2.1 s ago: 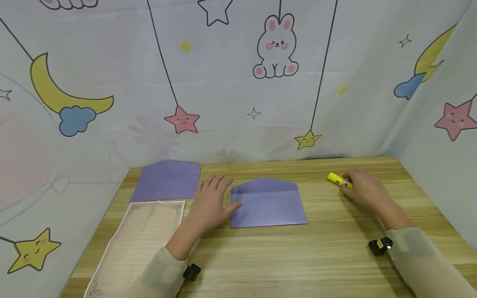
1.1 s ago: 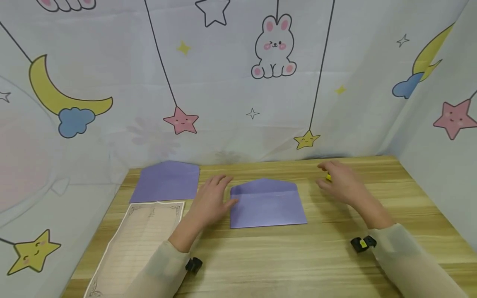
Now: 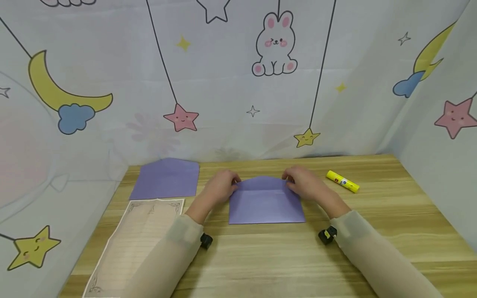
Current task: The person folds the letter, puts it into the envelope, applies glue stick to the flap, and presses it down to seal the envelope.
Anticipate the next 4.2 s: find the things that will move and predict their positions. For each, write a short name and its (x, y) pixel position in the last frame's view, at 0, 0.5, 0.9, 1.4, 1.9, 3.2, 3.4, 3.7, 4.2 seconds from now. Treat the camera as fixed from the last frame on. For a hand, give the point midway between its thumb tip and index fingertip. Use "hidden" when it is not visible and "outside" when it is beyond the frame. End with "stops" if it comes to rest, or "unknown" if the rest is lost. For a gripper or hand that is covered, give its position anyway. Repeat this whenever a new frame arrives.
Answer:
left hand: (235, 184) (232, 187) (231, 192) (233, 197) (238, 201) (257, 208) (261, 209) stops
right hand: (279, 181) (280, 183) (281, 189) (280, 194) (264, 199) (268, 207) (268, 207) (271, 207) (274, 206)

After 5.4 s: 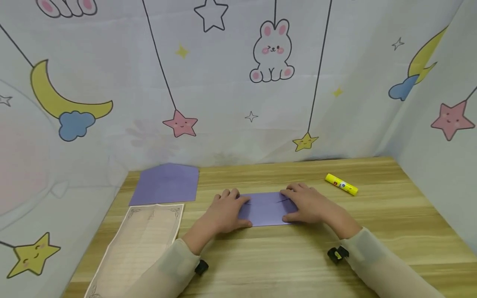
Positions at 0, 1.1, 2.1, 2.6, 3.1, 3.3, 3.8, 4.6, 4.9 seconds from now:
purple envelope: (266, 209) (261, 185) (259, 180) stops
left hand: (248, 210) (236, 193) (233, 185) (212, 186) (165, 197) (148, 205) (139, 221) (134, 218) (125, 217)
right hand: (276, 204) (277, 186) (276, 182) (283, 182) (292, 188) stops

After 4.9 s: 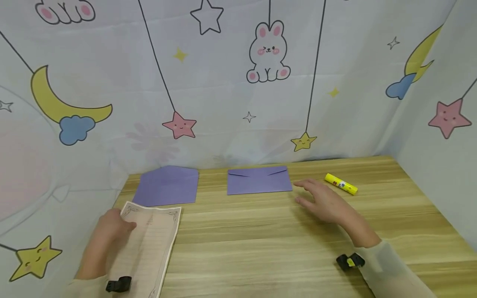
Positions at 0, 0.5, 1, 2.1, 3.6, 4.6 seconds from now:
cream letter paper: (141, 250) (149, 238) (196, 217) (260, 203) (265, 195) (260, 190)
left hand: (126, 218) (131, 199) (177, 184) (235, 175) (243, 189) (238, 184)
right hand: (290, 190) (290, 188) (284, 183) (277, 178) (284, 172) (283, 166)

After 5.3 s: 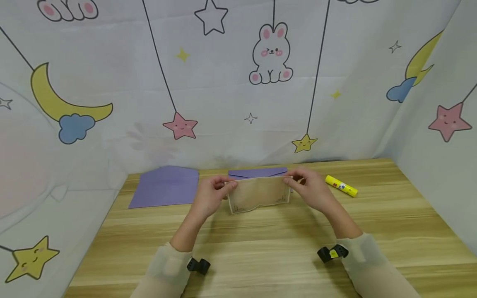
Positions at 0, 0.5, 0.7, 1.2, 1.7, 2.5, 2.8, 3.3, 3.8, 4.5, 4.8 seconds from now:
cream letter paper: (259, 193) (263, 201) (267, 204) (265, 228) (260, 211) (264, 194) (266, 190) (263, 194) (261, 194) (264, 206) (267, 201)
left hand: (233, 183) (232, 186) (233, 192) (251, 205) (244, 196) (242, 191) (241, 187) (237, 185) (239, 184) (256, 194) (254, 195)
right hand: (278, 179) (281, 177) (280, 177) (269, 189) (273, 180) (278, 180) (280, 178) (277, 185) (274, 181) (258, 193) (264, 186)

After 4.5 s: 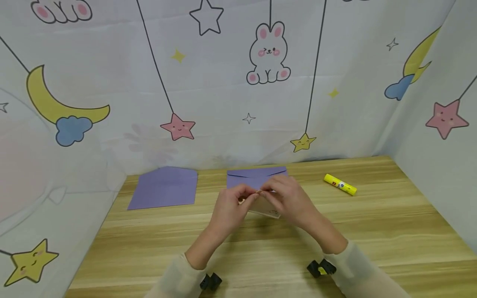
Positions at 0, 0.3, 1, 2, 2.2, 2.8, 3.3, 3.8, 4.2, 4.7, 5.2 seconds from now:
cream letter paper: (262, 206) (266, 201) (268, 198) (257, 195) (257, 194) (252, 177) (261, 181) (264, 181) (269, 177) (280, 178) (289, 184)
left hand: (255, 194) (253, 195) (253, 195) (238, 183) (235, 182) (227, 181) (241, 191) (243, 191) (231, 186) (199, 180) (161, 185)
right hand: (256, 193) (263, 186) (265, 186) (269, 185) (273, 180) (274, 172) (265, 182) (270, 181) (276, 177) (288, 176) (295, 179)

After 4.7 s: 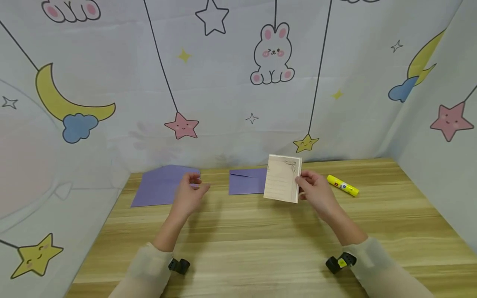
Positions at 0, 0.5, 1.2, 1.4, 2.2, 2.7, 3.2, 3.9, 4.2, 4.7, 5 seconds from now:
cream letter paper: (282, 178) (291, 184) (291, 187) (290, 188) (289, 189) (290, 189) (283, 186) (275, 171) (280, 167) (276, 179) (277, 180)
purple envelope: (164, 186) (170, 185) (176, 193) (184, 198) (197, 218) (196, 214) (200, 202) (243, 189) (251, 186) (254, 187) (255, 187)
left hand: (201, 179) (164, 183) (160, 196) (167, 200) (171, 218) (168, 209) (173, 188) (217, 174) (226, 169) (229, 170) (230, 170)
right hand: (291, 176) (298, 179) (298, 183) (298, 183) (296, 183) (296, 183) (291, 182) (283, 171) (289, 166) (282, 176) (279, 176)

